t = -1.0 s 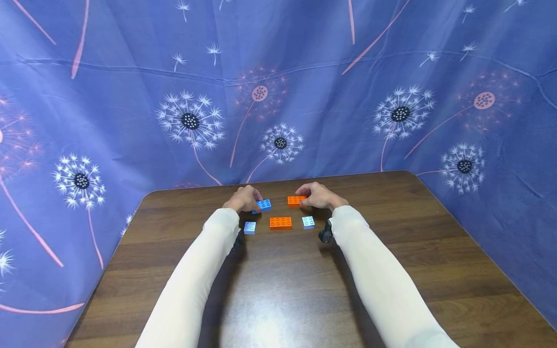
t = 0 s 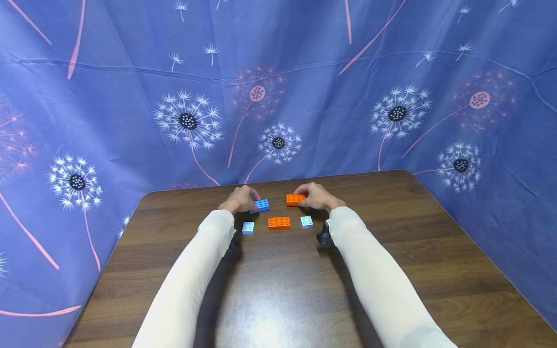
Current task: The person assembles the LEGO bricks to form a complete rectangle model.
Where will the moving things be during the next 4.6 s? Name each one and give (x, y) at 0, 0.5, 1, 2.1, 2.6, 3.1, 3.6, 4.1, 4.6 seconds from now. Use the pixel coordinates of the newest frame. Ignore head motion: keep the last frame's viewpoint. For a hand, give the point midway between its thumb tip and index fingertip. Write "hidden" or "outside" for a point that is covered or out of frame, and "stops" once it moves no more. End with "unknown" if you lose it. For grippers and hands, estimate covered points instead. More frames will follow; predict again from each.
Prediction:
blue long LEGO brick: (261, 206) (260, 205) (260, 202) (263, 225) (264, 247) (268, 262) stops
orange long LEGO brick: (296, 200) (299, 197) (298, 196) (295, 221) (295, 242) (294, 256) (293, 261) stops
left hand: (262, 207) (262, 207) (262, 204) (268, 228) (268, 250) (272, 265) stops
right hand: (302, 201) (304, 197) (304, 196) (302, 223) (300, 244) (300, 259) (298, 266) (297, 264) (293, 227)

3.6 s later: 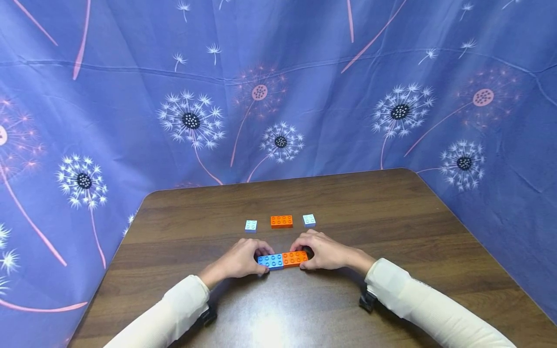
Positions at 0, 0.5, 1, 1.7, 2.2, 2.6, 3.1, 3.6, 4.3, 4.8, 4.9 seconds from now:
orange long LEGO brick: (281, 221) (281, 221) (281, 221) (281, 221) (281, 220) (282, 220) (286, 223) (285, 247) (283, 255) stops
right hand: (300, 264) (299, 262) (295, 225) (288, 223) (288, 224) (289, 222) (292, 225) (291, 251) (290, 260) stops

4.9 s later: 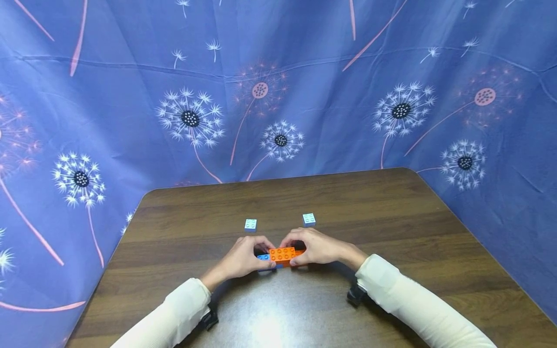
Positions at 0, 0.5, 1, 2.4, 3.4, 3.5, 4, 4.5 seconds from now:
right hand: (290, 259) (292, 259) (292, 259) (297, 240) (314, 221) (314, 222) (314, 220) (312, 229)

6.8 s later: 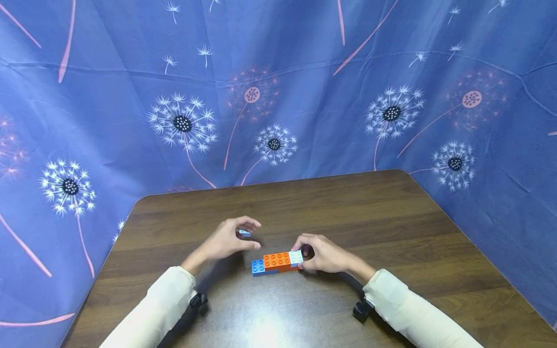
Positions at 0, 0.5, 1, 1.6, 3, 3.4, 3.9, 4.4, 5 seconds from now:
white square LEGO brick: (245, 232) (245, 232) (245, 230) (245, 231) (248, 243) (255, 260) stops
left hand: (264, 239) (250, 225) (250, 229) (251, 233) (254, 247) (260, 263) (263, 266) stops

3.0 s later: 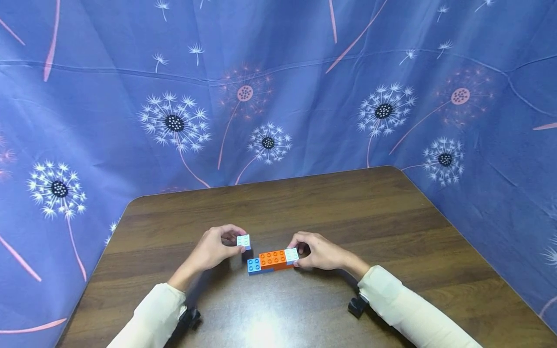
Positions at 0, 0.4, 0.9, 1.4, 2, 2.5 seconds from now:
orange long LEGO brick: (285, 266) (285, 266) (285, 266) (285, 266) (286, 266) (288, 254)
orange long LEGO brick: (272, 258) (272, 258) (272, 258) (272, 258) (272, 258) (273, 247)
white square LEGO brick: (292, 255) (292, 255) (292, 255) (291, 256) (292, 255) (293, 243)
white square LEGO brick: (244, 242) (250, 259) (253, 260) (253, 262) (253, 262) (255, 249)
left hand: (249, 245) (256, 261) (259, 264) (260, 266) (260, 267) (261, 252)
right hand: (297, 262) (297, 261) (297, 261) (297, 262) (297, 262) (298, 246)

